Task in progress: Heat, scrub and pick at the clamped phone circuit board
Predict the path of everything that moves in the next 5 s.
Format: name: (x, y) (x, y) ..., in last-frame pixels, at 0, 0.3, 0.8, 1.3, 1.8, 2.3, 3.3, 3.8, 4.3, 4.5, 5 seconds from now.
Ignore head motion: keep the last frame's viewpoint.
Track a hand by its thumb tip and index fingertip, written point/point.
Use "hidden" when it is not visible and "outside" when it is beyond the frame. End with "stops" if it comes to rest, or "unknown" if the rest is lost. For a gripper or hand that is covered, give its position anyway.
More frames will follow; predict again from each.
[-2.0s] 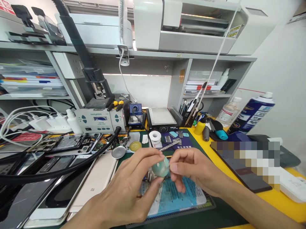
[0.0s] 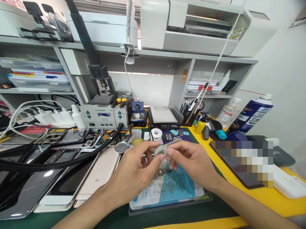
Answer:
small green wire spool: (161, 153) (159, 153) (147, 149) (160, 160) (164, 163) (164, 161) (166, 153) (169, 161) stops
left hand: (163, 154)/(163, 147) (160, 154)/(161, 151) (146, 147)/(150, 144) (163, 162)/(164, 153) (168, 162)/(169, 156) (166, 160)/(166, 150) (162, 161)/(164, 147) (156, 177)/(159, 163) (151, 174)/(153, 171) (151, 172)/(153, 171) (151, 172)/(153, 171)
right hand: (167, 150)/(166, 155) (166, 151)/(163, 154) (171, 148)/(168, 150) (171, 146)/(171, 148) (169, 147)/(169, 150) (169, 157)/(163, 151) (167, 154)/(163, 148) (171, 161)/(165, 155) (169, 163)/(163, 158) stops

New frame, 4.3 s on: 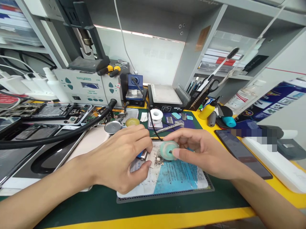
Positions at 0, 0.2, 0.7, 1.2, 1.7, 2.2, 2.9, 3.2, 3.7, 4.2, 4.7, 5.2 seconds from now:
small green wire spool: (169, 151) (170, 151) (170, 150) (170, 150) (169, 150) (171, 149) (173, 150) (174, 150) (173, 143) (169, 144) (171, 142) (175, 139)
metal clamp with blue grip: (143, 155) (143, 155) (144, 155) (144, 155) (145, 155) (144, 155) (145, 155) (144, 155) (145, 155) (145, 155) (144, 158) (144, 167)
left hand: (147, 162)/(149, 157) (147, 159)/(149, 158) (146, 158)/(149, 158) (146, 158)/(148, 158) (147, 158)/(148, 157) (147, 158)/(146, 158) (147, 158)/(147, 158) (146, 159)/(147, 158) (146, 160)/(146, 158) (148, 159)/(147, 158) (146, 158)/(147, 157) (142, 174)/(156, 153)
right hand: (171, 151)/(163, 144) (171, 151)/(164, 143) (170, 150)/(164, 144) (171, 150)/(165, 143) (172, 150)/(164, 143) (174, 151)/(165, 143) (176, 151)/(166, 143) (176, 151)/(167, 143) (175, 143)/(168, 137) (170, 143)/(164, 136) (171, 142)/(167, 136) (176, 137)/(170, 133)

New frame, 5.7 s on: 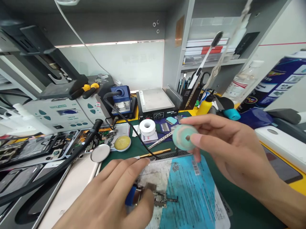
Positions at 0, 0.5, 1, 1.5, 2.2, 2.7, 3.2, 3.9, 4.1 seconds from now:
small green wire spool: (185, 137) (183, 138) (181, 143) (171, 166) (172, 166) (172, 167) (172, 169) (170, 167) (171, 165)
metal clamp with blue grip: (138, 195) (138, 189) (139, 188) (139, 186) stops
small phone circuit board: (162, 199) (161, 195) (159, 193) stops
left hand: (140, 195)/(151, 192) (146, 215)/(151, 192) (144, 223)/(151, 187) outside/(149, 192) (150, 228)/(148, 192) outside/(148, 192) stops
right hand: (186, 135)/(181, 124) (187, 135)/(178, 126) (183, 140)/(175, 132) (175, 166)/(161, 157) (176, 165)/(161, 156) (176, 167)/(162, 159) (177, 169)/(161, 162) (177, 166)/(162, 160) (175, 164)/(162, 157)

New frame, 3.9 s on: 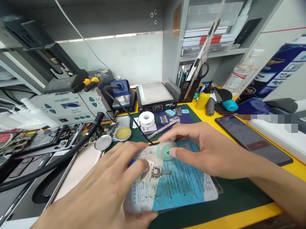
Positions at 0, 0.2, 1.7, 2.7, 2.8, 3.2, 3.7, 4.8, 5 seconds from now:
left hand: (149, 203)/(147, 172) (148, 204)/(146, 173) (148, 206)/(147, 172) (149, 208)/(145, 175) (150, 209)/(145, 175) (150, 210)/(144, 176) (150, 210)/(144, 175) (151, 211)/(147, 180) (152, 212)/(146, 180)
right hand: (172, 150)/(159, 144) (171, 147)/(159, 142) (167, 151)/(156, 147) (165, 151)/(158, 145) (165, 152)/(157, 146) (165, 150)/(156, 144) (164, 150)/(156, 144) (169, 156)/(158, 148) (169, 155)/(157, 148)

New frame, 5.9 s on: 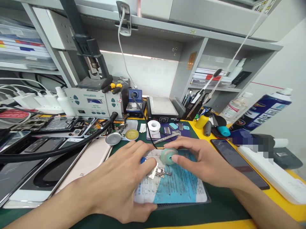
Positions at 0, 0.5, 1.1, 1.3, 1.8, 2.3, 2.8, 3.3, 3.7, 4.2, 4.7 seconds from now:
small green wire spool: (169, 156) (174, 146) (172, 145) (167, 152) (165, 155) (165, 155) (170, 136) (166, 128) (157, 123) (154, 128) (154, 128)
left hand: (149, 204)/(148, 175) (149, 204)/(151, 175) (155, 207)/(151, 172) (160, 178)/(155, 164) (152, 165)/(159, 164) (153, 163)/(158, 171) (132, 127)/(134, 133) (125, 116)/(126, 115) (126, 116)/(126, 113) (131, 120)/(131, 118) (133, 122)/(133, 119)
right hand: (173, 157)/(164, 149) (176, 145)/(170, 138) (176, 143)/(171, 136) (172, 151)/(166, 142) (170, 153)/(165, 145) (170, 151)/(164, 145) (173, 135)/(173, 130) (168, 129)/(168, 124) (158, 120)/(159, 118) (157, 125)/(156, 120) (154, 123)/(157, 118)

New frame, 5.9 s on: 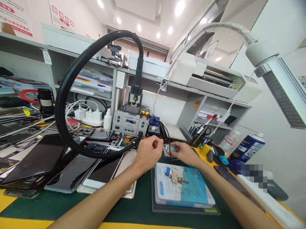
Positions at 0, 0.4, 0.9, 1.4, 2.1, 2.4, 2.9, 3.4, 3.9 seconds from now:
round metal tin lid: hidden hidden hidden (142, 151) (150, 139) (150, 139) (155, 147) (155, 149) (154, 150)
left hand: (165, 141)/(162, 139) (164, 142)/(161, 140) (154, 144)/(152, 140) (145, 156)/(146, 146) (157, 140)/(154, 135) (159, 139)/(151, 137) (160, 146)/(152, 146) (158, 150)/(154, 151) (158, 152)/(154, 151)
right hand: (169, 152)/(168, 146) (169, 152)/(168, 146) (175, 147)/(174, 142) (182, 146)/(180, 146) (183, 147)/(179, 147) (183, 148)/(179, 148) stops

